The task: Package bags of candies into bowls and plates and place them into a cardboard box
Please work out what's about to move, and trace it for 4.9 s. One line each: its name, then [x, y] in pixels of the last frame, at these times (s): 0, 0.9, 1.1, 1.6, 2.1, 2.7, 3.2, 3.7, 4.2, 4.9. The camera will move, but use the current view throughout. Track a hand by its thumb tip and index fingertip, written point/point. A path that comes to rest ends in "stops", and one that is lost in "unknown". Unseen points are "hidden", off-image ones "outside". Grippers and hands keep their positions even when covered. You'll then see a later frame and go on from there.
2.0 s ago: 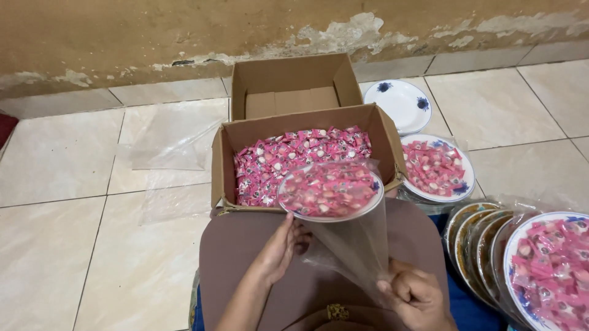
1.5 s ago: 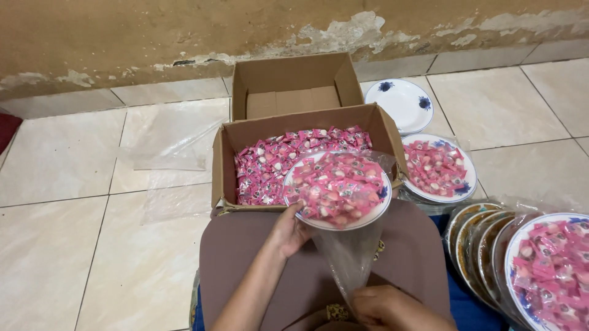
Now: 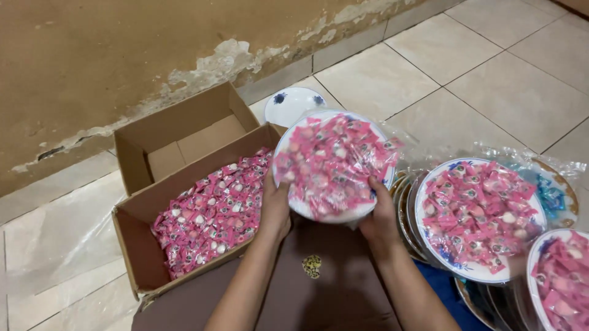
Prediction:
bagged plate of pink candies: [334, 165] [343, 171] [343, 167] [348, 176] stops
white plate with blue flowers: [294, 107] [294, 107] [294, 107] [283, 135] [278, 135] [265, 105] [243, 169] [231, 185] [212, 226] [226, 225]
clear plastic bag: [60, 244] [60, 244] [60, 244] [60, 244] [60, 244] [60, 244] [60, 244] [60, 244] [60, 244] [64, 267]
left hand: [294, 181]/[278, 162] [316, 177]/[304, 165] [310, 147]/[296, 138] [257, 133]/[252, 143] [261, 134]/[252, 140] [225, 113]/[218, 102] [220, 190]/[202, 189] [200, 194]/[184, 200] [40, 282]/[16, 261] [74, 297]/[78, 295]
right hand: [371, 175]/[357, 174] [353, 188]/[384, 169] [346, 166]/[369, 145] [303, 136]/[322, 129] [307, 127]/[315, 127] [299, 109]/[305, 103] [268, 152]/[270, 141] [266, 167]/[269, 150] [239, 204]/[238, 189] [249, 209]/[248, 198]

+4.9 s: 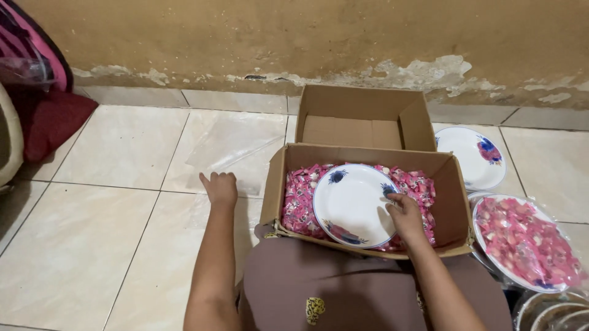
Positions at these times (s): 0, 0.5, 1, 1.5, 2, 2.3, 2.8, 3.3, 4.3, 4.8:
white plate with blue flowers: [356, 205] [358, 206] [361, 205] [350, 204] [428, 206] [411, 264] [370, 242] [375, 222] [380, 235] [371, 233]
clear plastic bag: [230, 156] [353, 139] [399, 164] [371, 177] [351, 185] [361, 182] [367, 181] [374, 176] [378, 196] [394, 201]
left hand: [230, 181]/[231, 181] [357, 219]/[365, 214] [355, 214]/[360, 196] [309, 177]/[309, 173] [309, 176]/[311, 167] [320, 184]/[324, 174] [318, 191]/[324, 184] [320, 204]/[317, 203] [331, 254]/[335, 247] [328, 262]/[332, 250]
right hand: [386, 205]/[388, 195] [415, 190]/[390, 187] [401, 195]/[406, 179] [387, 203]/[398, 200] [468, 220]/[476, 215] [461, 244]/[467, 222] [411, 220]/[415, 195] [420, 216]/[423, 206] [435, 244]/[433, 248] [412, 263]/[408, 247]

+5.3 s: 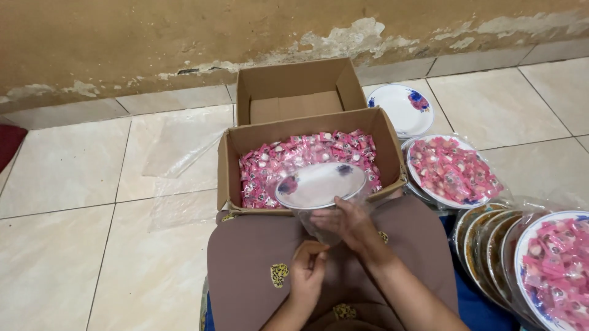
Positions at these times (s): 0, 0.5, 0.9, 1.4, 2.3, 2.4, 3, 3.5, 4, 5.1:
white plate with blue flowers: [320, 186] [334, 193] [318, 193] [314, 192] [312, 184] [310, 183] [315, 181] [324, 181] [323, 185] [316, 185]
clear plastic bag: [322, 191] [333, 206] [321, 216] [327, 217] [323, 203] [322, 204] [346, 214] [340, 207] [332, 200] [320, 202]
left hand: [323, 255]/[328, 252] [279, 236]/[284, 233] [292, 252]/[286, 235] [298, 239]/[293, 244] [285, 222]/[270, 207] [271, 206]/[261, 197] [301, 195]/[286, 190] [326, 243]/[303, 216] [288, 222]/[297, 217] [280, 221]/[279, 218]
right hand: [333, 200]/[327, 202] [362, 238]/[354, 244] [370, 237]/[374, 224] [328, 262]/[317, 258] [321, 244]/[319, 213] [315, 234]/[311, 213] [311, 225]/[306, 207] [320, 235]/[316, 210] [391, 200]/[383, 200] [364, 209]/[369, 198]

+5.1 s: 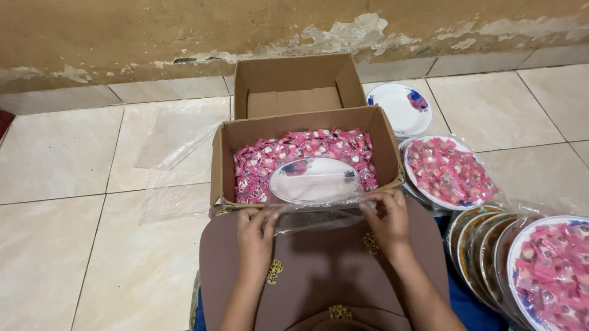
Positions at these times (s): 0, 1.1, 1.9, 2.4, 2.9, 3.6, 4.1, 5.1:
white plate with blue flowers: [315, 181] [318, 187] [321, 195] [320, 195] [323, 190] [316, 182] stops
left hand: [277, 216]/[277, 213] [283, 217]/[281, 212] [277, 208]/[269, 198] [269, 198]/[261, 186] [310, 192]/[312, 190] [313, 173]/[314, 182] [285, 145]/[292, 135] [259, 166]/[259, 166]
right hand: [361, 207]/[367, 196] [359, 223]/[361, 205] [371, 197]/[375, 186] [377, 189]/[377, 199] [367, 188]/[369, 189] [348, 176]/[349, 178] [357, 154]/[354, 144] [359, 153]/[359, 141]

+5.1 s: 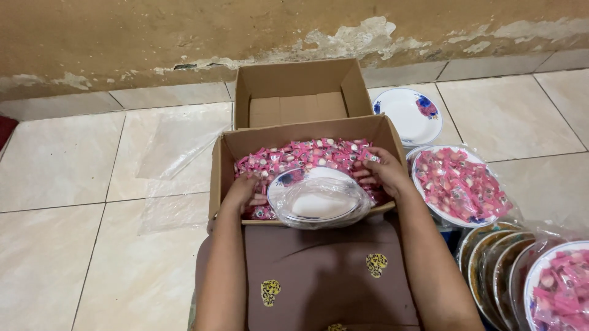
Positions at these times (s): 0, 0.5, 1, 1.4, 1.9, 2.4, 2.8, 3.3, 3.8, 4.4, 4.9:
handful of pink candies: [370, 158] [339, 180] hidden hidden hidden hidden hidden hidden hidden hidden hidden
handful of pink candies: hidden hidden hidden hidden [250, 170] [260, 165] [331, 202] hidden hidden hidden hidden
left hand: [259, 176]/[260, 174] [257, 180]/[255, 175] [258, 175]/[254, 172] [251, 173]/[252, 167] [257, 174]/[255, 166] [269, 170]/[261, 151] [329, 209]/[337, 196] [266, 172]/[270, 164] [256, 178]/[252, 179] [256, 174]/[252, 165] [251, 166]/[252, 166]
right hand: [363, 163]/[364, 150] [335, 193]/[327, 169] [329, 193]/[319, 184] [360, 186]/[356, 171] [361, 166]/[361, 160] [369, 169]/[370, 149] [372, 168]/[365, 159] [367, 185]/[363, 167] [365, 173]/[370, 171] [355, 171]/[352, 160] [361, 156]/[357, 149]

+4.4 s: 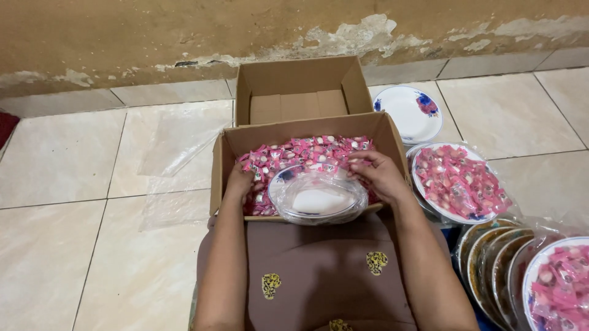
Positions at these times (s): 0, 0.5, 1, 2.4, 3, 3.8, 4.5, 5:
handful of pink candies: hidden hidden hidden [371, 160] [371, 158] [318, 198] hidden hidden
left hand: [254, 170]/[250, 162] [249, 163]/[251, 162] [255, 164]/[253, 161] [266, 183]/[261, 176] [256, 171]/[254, 171] [257, 166]/[257, 163] stops
right hand: [352, 167]/[349, 156] [359, 153]/[355, 146] [360, 185]/[361, 181] [361, 167]/[362, 159] [360, 164]/[362, 155] [332, 178]/[326, 158] [358, 186]/[360, 178] [364, 160]/[366, 155]

